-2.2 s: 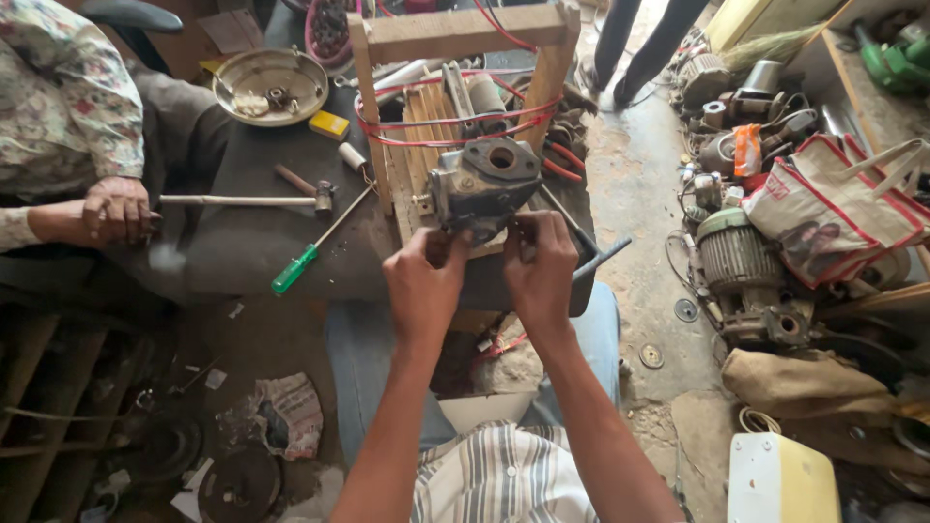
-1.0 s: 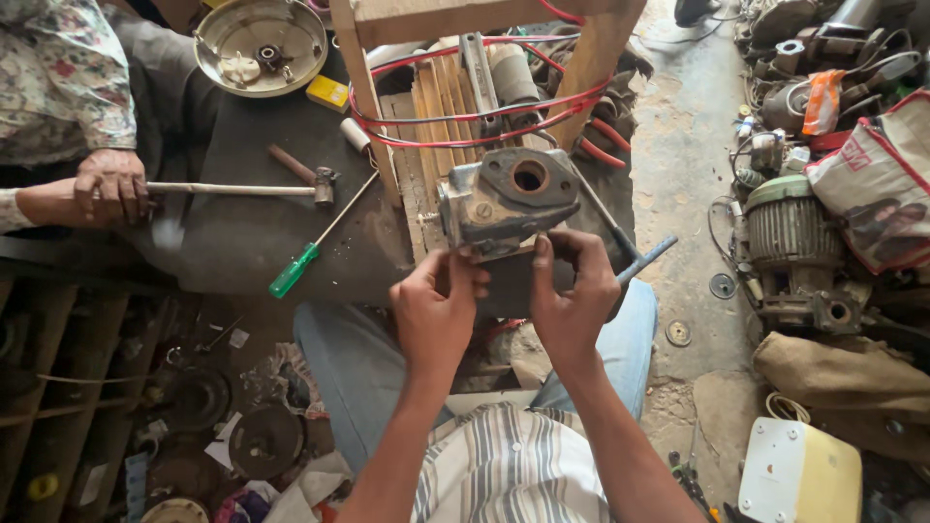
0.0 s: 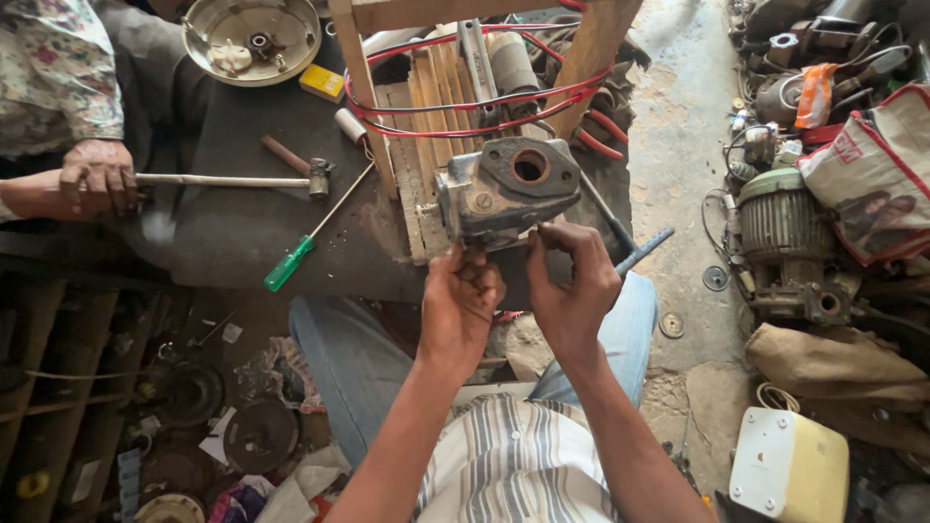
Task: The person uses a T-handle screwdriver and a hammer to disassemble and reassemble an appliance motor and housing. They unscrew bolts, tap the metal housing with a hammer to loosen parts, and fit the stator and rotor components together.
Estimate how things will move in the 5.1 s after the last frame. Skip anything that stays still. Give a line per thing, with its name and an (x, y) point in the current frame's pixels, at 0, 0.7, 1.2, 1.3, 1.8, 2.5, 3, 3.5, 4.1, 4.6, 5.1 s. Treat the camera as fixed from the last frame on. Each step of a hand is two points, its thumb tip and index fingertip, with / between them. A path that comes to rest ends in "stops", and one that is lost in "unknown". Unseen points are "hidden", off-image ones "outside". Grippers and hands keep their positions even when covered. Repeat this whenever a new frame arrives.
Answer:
small metal bolts: hidden (512, 286) (471, 298) (447, 309) (451, 321) (453, 326) (455, 330) (459, 331) (451, 331) (455, 333) (444, 319)
left hand: (450, 247)/(476, 258) (510, 308)/(519, 320) (447, 304)/(462, 282) (419, 295)/(459, 279) (445, 293)/(461, 310) (451, 299)/(467, 316) (452, 303)/(468, 320) (456, 303)/(471, 320) (450, 304)/(465, 321) (452, 306)/(469, 323) (429, 301)/(457, 302)
right hand: (537, 239)/(550, 229) (528, 295)/(518, 287) (480, 311)/(477, 295) (467, 318)/(466, 295) (493, 249)/(497, 249) (487, 250)/(502, 253) (485, 255)/(503, 256) (485, 250)/(496, 258) (489, 254)/(502, 256) (489, 250)/(498, 257) (483, 283)/(494, 290)

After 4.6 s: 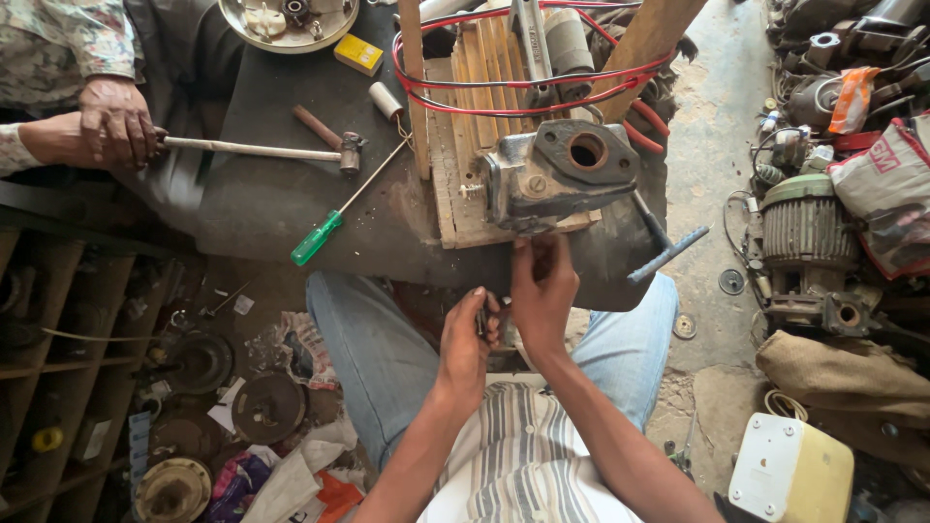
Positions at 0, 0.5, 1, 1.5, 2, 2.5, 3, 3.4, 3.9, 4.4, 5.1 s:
small metal bolts: (481, 320) (471, 305) (431, 298) (410, 243) (388, 185) (365, 124) stops
dark oval flange gasket: (586, 153) (586, 153) (586, 153) (586, 153) (586, 153) (586, 153) (577, 132) (575, 150) (584, 143) (703, 123) (488, 289)
left hand: (477, 292)/(493, 310) (454, 285)/(483, 288) (411, 272)/(432, 266) (359, 92)/(365, 92) (376, 131)/(366, 81) (415, 188)/(412, 164) (594, 181)/(555, 91) (589, 196)/(546, 115) (580, 195)/(533, 94) (521, 232)/(477, 137) (461, 295)/(456, 278)
right hand: (520, 238)/(528, 246) (513, 270)/(523, 279) (498, 309)/(501, 294) (498, 328)/(493, 315) (513, 337)/(507, 324) (541, 302)/(538, 281) (633, 114)/(585, 100) (624, 123)/(593, 108) (584, 164)/(599, 104) (694, 150)/(707, 108) (509, 316)/(519, 267)

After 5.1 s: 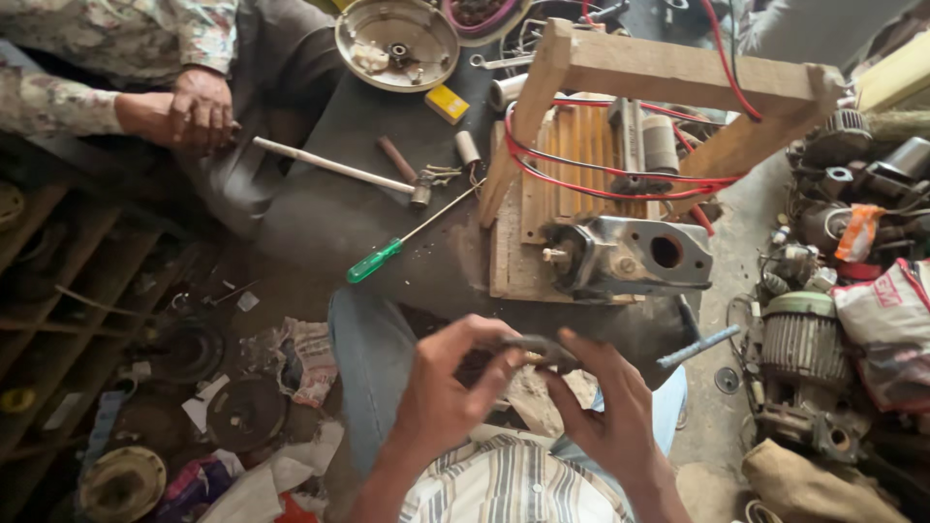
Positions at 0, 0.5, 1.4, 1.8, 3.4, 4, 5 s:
dark oval flange gasket: (532, 350) (372, 208) (362, 204) stops
heavy wooden-handled hammer: hidden hidden hidden outside (730, 41) outside (751, 374)
metal pump motor housing: (636, 257) (636, 257) (636, 257) (636, 257) (619, 243) (638, 244) (638, 244)
left hand: (508, 352)/(507, 334) (370, 214)/(351, 193) (367, 319)/(364, 299) (412, 323)/(413, 304) (708, 267)/(695, 246) (750, 370)/(781, 354) (667, 348)/(659, 295)
right hand: (546, 379)/(567, 335) (543, 386)/(540, 360) (657, 357)/(687, 327) (657, 333)/(691, 318) (683, 61)/(717, 39) (869, 301)/outside (676, 429)/(692, 408)

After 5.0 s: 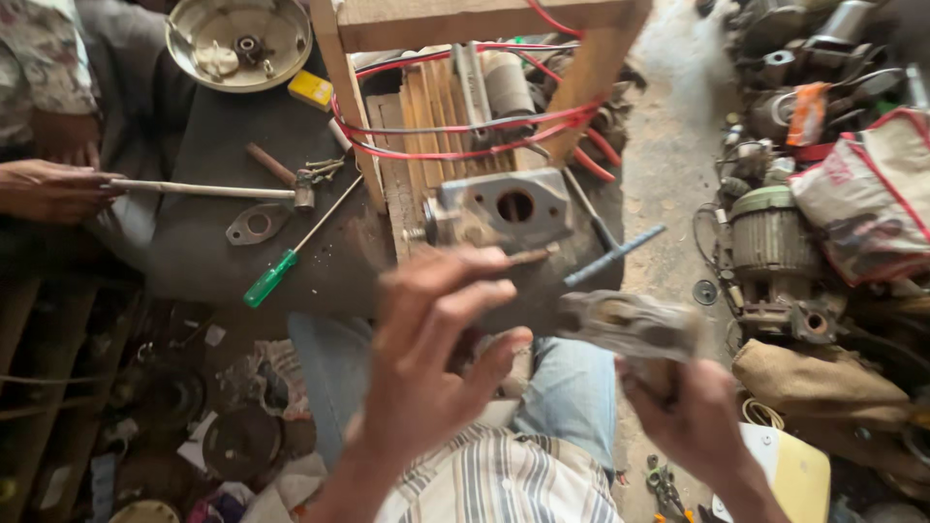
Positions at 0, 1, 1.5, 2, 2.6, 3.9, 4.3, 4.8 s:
heavy wooden-handled hammer: (636, 337) outside outside outside outside (834, 74) outside outside
metal pump motor housing: (497, 215) (490, 235) (486, 226) (482, 239) (497, 231) (501, 238) (497, 257) (487, 255)
left hand: (539, 332)/(512, 279) (481, 302)/(474, 200) (470, 292)/(473, 190) (474, 304)/(477, 203) (478, 293)/(486, 191) (481, 297)/(495, 200) (481, 304)/(466, 211) (459, 315)/(462, 222)
right hand: (622, 378)/(634, 353) (679, 234)/(697, 233) (719, 230)/(741, 240) (758, 184)/(758, 177) (690, 208)/(698, 198) (735, 356)/(730, 352) (776, 316)/(765, 307) (774, 172)/(759, 191)

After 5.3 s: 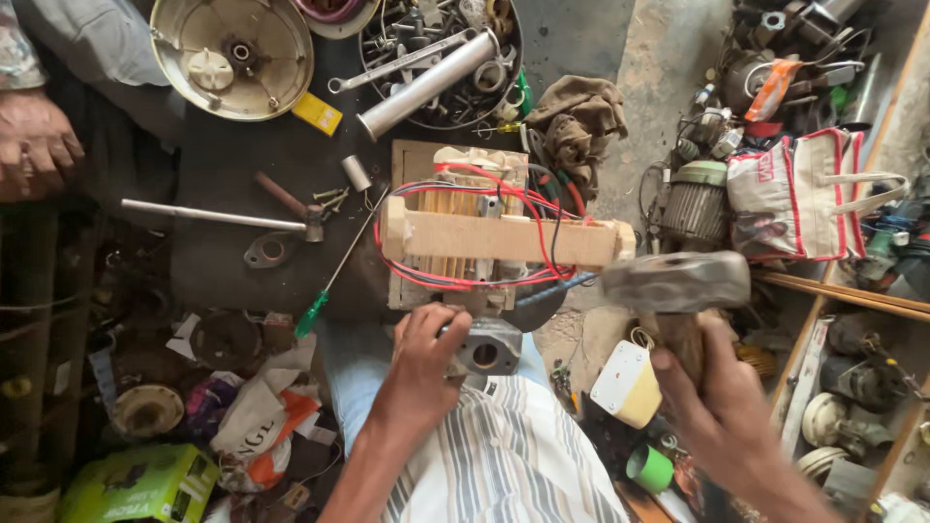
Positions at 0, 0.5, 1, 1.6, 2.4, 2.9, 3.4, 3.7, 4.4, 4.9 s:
heavy wooden-handled hammer: (676, 296) (680, 320) (526, 392) (563, 349) (560, 371) (535, 331) (529, 311) (620, 250) (643, 263) (611, 303)
metal pump motor housing: (481, 349) (482, 352) (470, 358) (481, 358) (474, 381) (473, 350) (491, 362) (489, 358) (485, 356) (481, 353)
left hand: (451, 378)/(468, 321) (444, 390)/(470, 329) (436, 382)/(464, 322) (444, 383)/(475, 328) (448, 393)/(471, 339) (468, 376)/(434, 304) (484, 375)/(452, 313) (488, 378)/(449, 315) (487, 381)/(445, 322) (476, 373)/(436, 317)
right hand: (660, 355)/(675, 355) (634, 377)/(638, 350) (557, 440)/(561, 405) (598, 416)/(598, 375) (592, 432)/(591, 398) (570, 415)/(569, 345) (579, 387)/(581, 370) (625, 335)/(617, 355) (628, 370)/(636, 322) (590, 398)/(600, 337)

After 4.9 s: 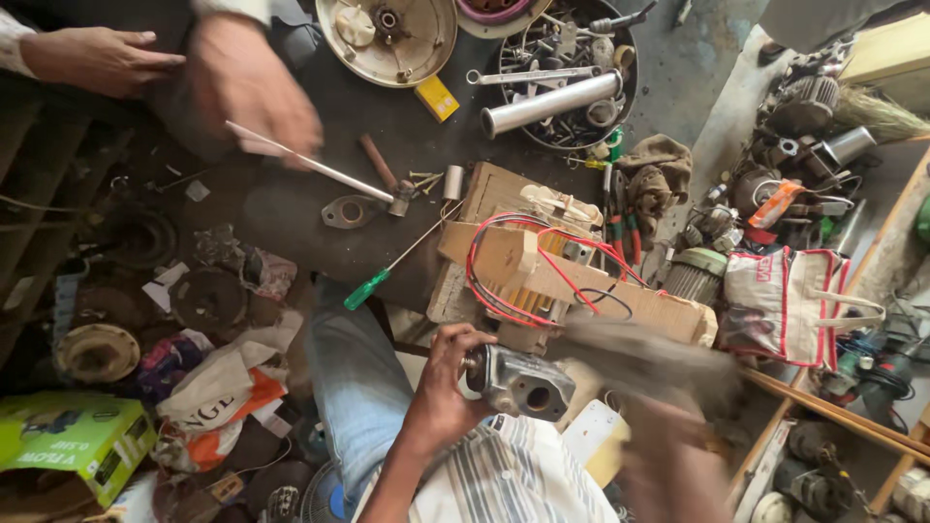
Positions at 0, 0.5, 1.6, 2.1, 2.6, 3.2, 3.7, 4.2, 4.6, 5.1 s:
heavy wooden-handled hammer: (647, 375) (561, 373) (563, 329) (612, 299) (566, 374) (600, 416) (591, 457) (613, 427) (591, 412) (603, 516)
metal pump motor housing: (522, 385) (522, 391) (510, 361) (498, 368) (496, 371) (492, 356) (534, 369) (518, 363) stops
left hand: (507, 403)/(490, 336) (515, 408)/(497, 341) (501, 389)/(479, 321) (488, 392)/(475, 329) (478, 399)/(470, 332) (486, 378)/(475, 319) (512, 391)/(544, 346) (499, 382)/(533, 343) (491, 356)/(527, 325) (489, 357)/(518, 335)
right hand: (606, 461)/(624, 404) (600, 456)/(607, 404) (602, 456)/(614, 409) (606, 443)/(620, 388) (557, 469)/(576, 428) (585, 470)/(596, 445) (559, 503)/(573, 483) (580, 481)/(587, 458) (553, 472)/(570, 449) outside

